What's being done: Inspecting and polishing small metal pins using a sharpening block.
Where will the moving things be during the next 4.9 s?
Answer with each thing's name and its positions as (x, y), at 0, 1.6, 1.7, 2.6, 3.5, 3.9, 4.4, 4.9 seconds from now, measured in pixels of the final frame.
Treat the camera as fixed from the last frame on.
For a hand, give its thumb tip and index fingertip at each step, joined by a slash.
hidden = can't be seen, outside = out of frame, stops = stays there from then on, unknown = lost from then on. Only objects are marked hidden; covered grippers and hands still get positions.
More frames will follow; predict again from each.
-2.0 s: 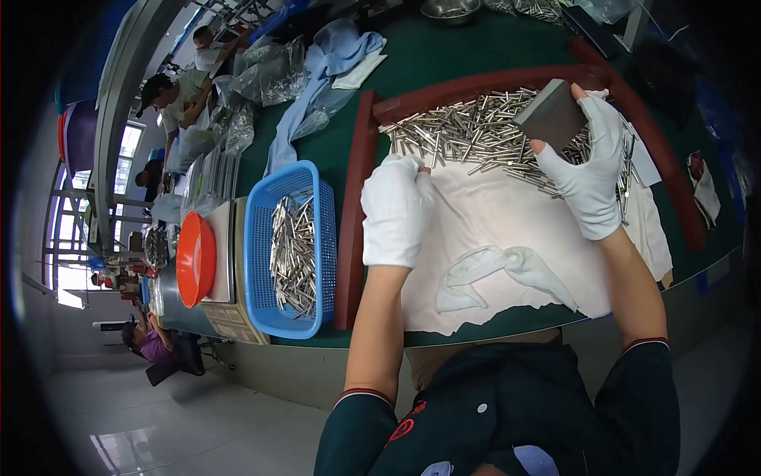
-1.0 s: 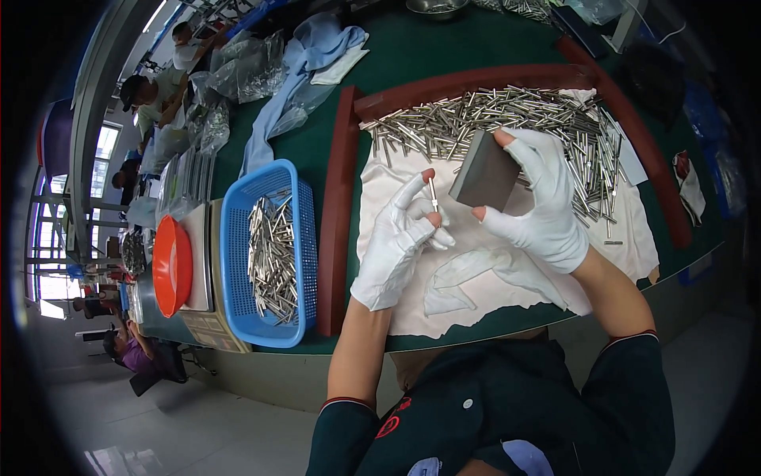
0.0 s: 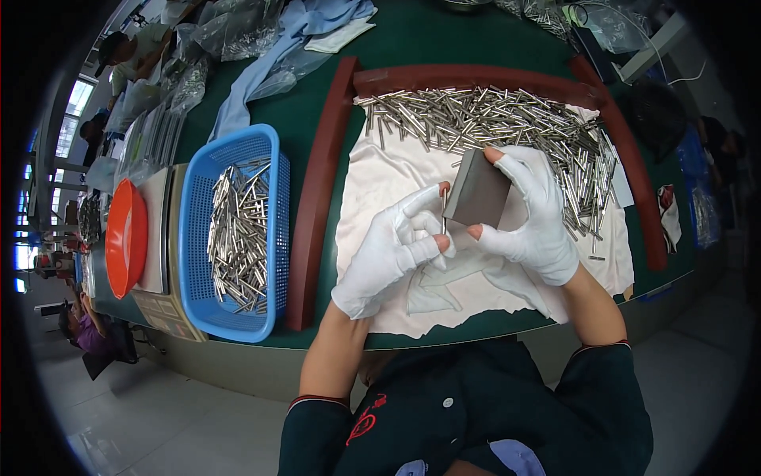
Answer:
gray rectangular sharpening block: (478, 189) (474, 193) (466, 189) (492, 186) (476, 190) (478, 191) (477, 194) (494, 182)
small silver metal pin: (445, 213) (441, 225) (447, 231) (432, 203) (450, 226) (451, 226) (453, 231) (432, 202)
left hand: (448, 240)/(442, 189) (448, 242)/(453, 198) (447, 244)/(451, 197) (431, 236)/(433, 181) (449, 240)/(448, 189) (456, 242)/(451, 187) (459, 247)/(459, 196) (437, 238)/(429, 176)
right hand: (472, 231)/(485, 153) (460, 230)/(486, 152) (459, 231)/(484, 152) (477, 227)/(499, 146) (464, 228)/(498, 150) (459, 228)/(498, 151) (460, 234)/(494, 152) (476, 222)/(510, 145)

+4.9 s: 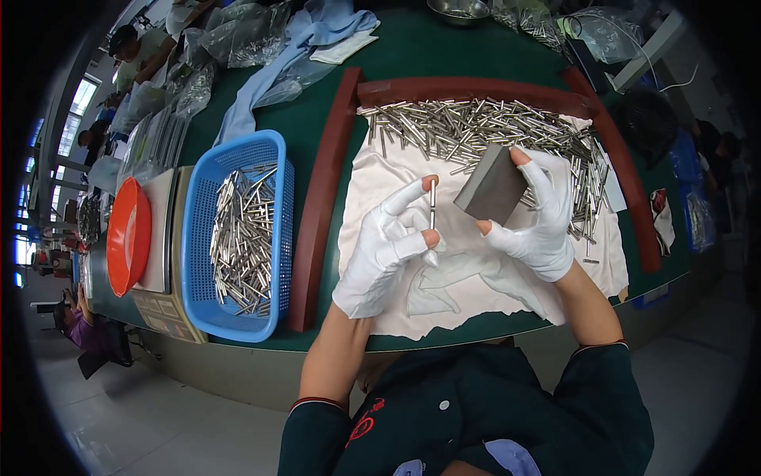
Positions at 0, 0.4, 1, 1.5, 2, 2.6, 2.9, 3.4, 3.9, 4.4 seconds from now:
gray rectangular sharpening block: (491, 187) (469, 196) (476, 200) (479, 203) (485, 194) (474, 200) (466, 203) (470, 198) (497, 178) (471, 190)
small silver metal pin: (433, 206) (439, 216) (447, 230) (446, 226) (436, 204) hidden hidden hidden (437, 208) (444, 227)
left hand: (437, 239)/(430, 183) (453, 238)/(440, 186) (452, 248)/(443, 193) (453, 247)/(445, 194) (443, 236)/(431, 182) (451, 246)/(443, 191) (456, 246)/(446, 189) (450, 240)/(438, 185) (441, 239)/(427, 184) (448, 239)/(436, 187)
right hand: (474, 225)/(506, 152) (457, 233)/(497, 163) (461, 241)/(496, 171) (458, 240)/(504, 182) (468, 229)/(510, 171) (460, 237)/(491, 173) (460, 237)/(488, 174) (461, 232)/(494, 165) (479, 217)/(514, 147) (459, 231)/(489, 154)

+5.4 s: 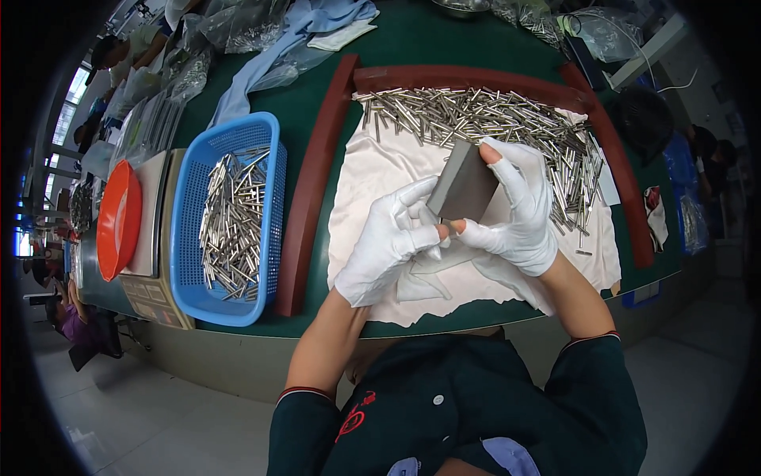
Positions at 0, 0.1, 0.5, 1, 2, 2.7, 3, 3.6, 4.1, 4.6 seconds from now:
gray rectangular sharpening block: (463, 183) (472, 181) (473, 175) (464, 180) (458, 177) (487, 161) (470, 176) (471, 169) (478, 166) (471, 174)
small silver metal pin: (440, 220) (429, 192) (431, 193) (437, 213) (438, 214) (433, 189) stops
left hand: (442, 231)/(437, 182) (435, 226)/(429, 175) (432, 222)/(422, 170) (443, 227)/(434, 178) (444, 225)/(426, 179) (439, 222)/(426, 168) (435, 218)/(429, 169) (433, 215)/(432, 168) (426, 214)/(430, 165) (439, 220)/(427, 167)
right hand: (456, 220)/(478, 146) (466, 214)/(485, 144) (464, 211)/(493, 137) (452, 221)/(478, 145) (453, 215)/(472, 144) (471, 195)/(514, 125) (459, 210)/(486, 140) (459, 205)/(492, 137) (464, 203)/(498, 132) (459, 211)/(486, 140)

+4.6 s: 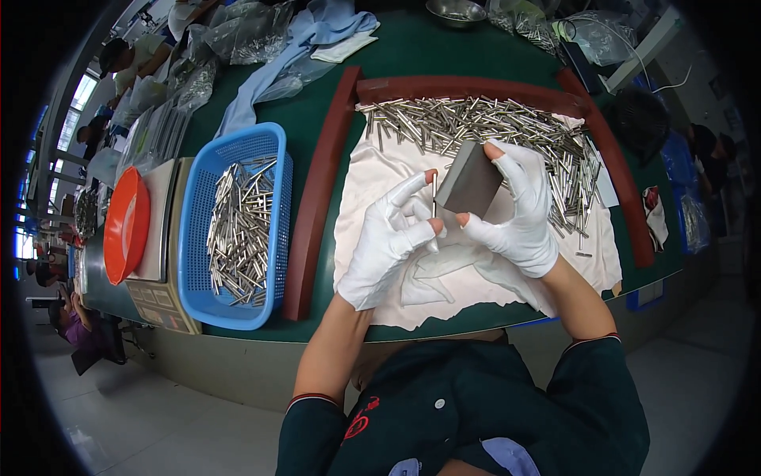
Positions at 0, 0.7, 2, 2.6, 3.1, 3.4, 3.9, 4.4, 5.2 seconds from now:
small silver metal pin: (434, 196) (437, 218) hidden (431, 198) (431, 197) (431, 197) (430, 196) (428, 195) (425, 192)
left hand: (439, 226)/(426, 175) (446, 234)/(439, 188) (447, 228)/(434, 182) (434, 226)/(422, 177) (447, 230)/(437, 184) (441, 232)/(431, 187) (433, 227)/(421, 177) (442, 225)/(431, 183) (434, 219)/(417, 173)

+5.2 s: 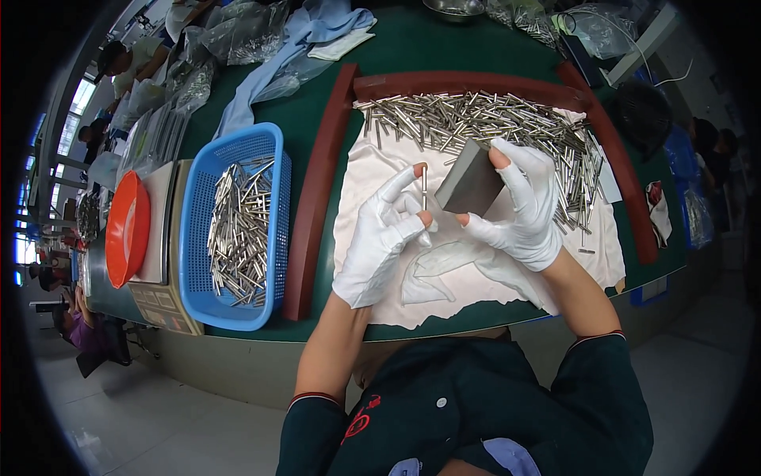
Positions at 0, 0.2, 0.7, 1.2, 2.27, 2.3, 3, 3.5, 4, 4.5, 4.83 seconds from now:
gray rectangular sharpening block: (470, 180) (466, 181) (456, 184) (454, 184) (463, 187) (459, 186) (472, 176) (464, 187) (467, 182) (463, 189) (493, 157)
left hand: (434, 217)/(416, 170) (437, 220)/(420, 171) (444, 225)/(433, 178) (445, 225)/(429, 177) (446, 230)/(438, 181) (450, 230)/(440, 182) (438, 221)/(422, 172) (458, 229)/(448, 180) (457, 225)/(449, 178) (451, 231)/(445, 187) (433, 214)/(417, 165)
right hand: (464, 213)/(487, 149) (458, 216)/(484, 153) (451, 217)/(474, 154) (449, 217)/(471, 153) (454, 221)/(471, 150) (452, 222)/(469, 150) (465, 211)/(485, 142) (459, 221)/(483, 148) (457, 218)/(482, 143) (463, 218)/(480, 151) (482, 186)/(516, 125)

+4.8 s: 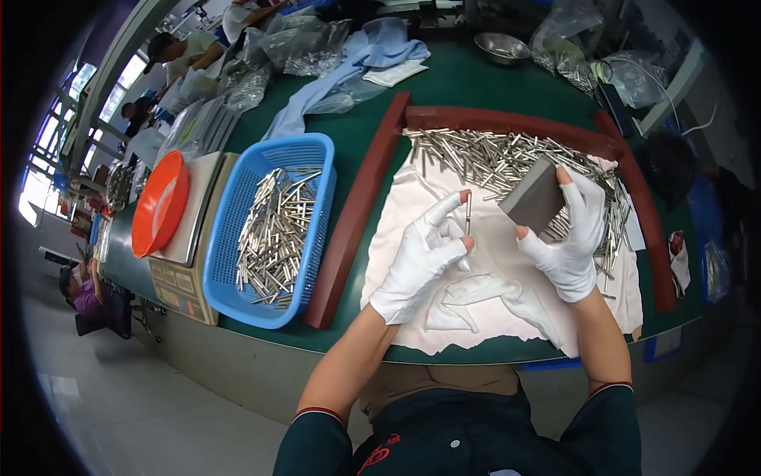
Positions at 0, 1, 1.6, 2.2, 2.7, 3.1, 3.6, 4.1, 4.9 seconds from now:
gray rectangular sharpening block: (533, 196) (505, 214) (539, 191) (556, 179) (563, 179) (552, 180) (553, 179) (540, 192) (565, 207)
small silver metal pin: (468, 214) (473, 229) (474, 225) (451, 199) (476, 187) (449, 180) (468, 185) (383, 197) hidden
left hand: (471, 245)/(460, 198) (476, 250)/(468, 204) (473, 249)/(473, 208) (431, 207)/(436, 197) (458, 176)/(455, 176) (430, 194)/(443, 175) (444, 200)/(463, 186) (367, 223)/(367, 203) outside
right hand: (519, 224)/(556, 167) (492, 243)/(522, 180) (509, 225)/(564, 170) (529, 201)/(583, 159) (535, 201)/(590, 158) (529, 207)/(574, 160) (531, 204)/(574, 158) (539, 216)/(555, 163) (566, 182)/(581, 194)

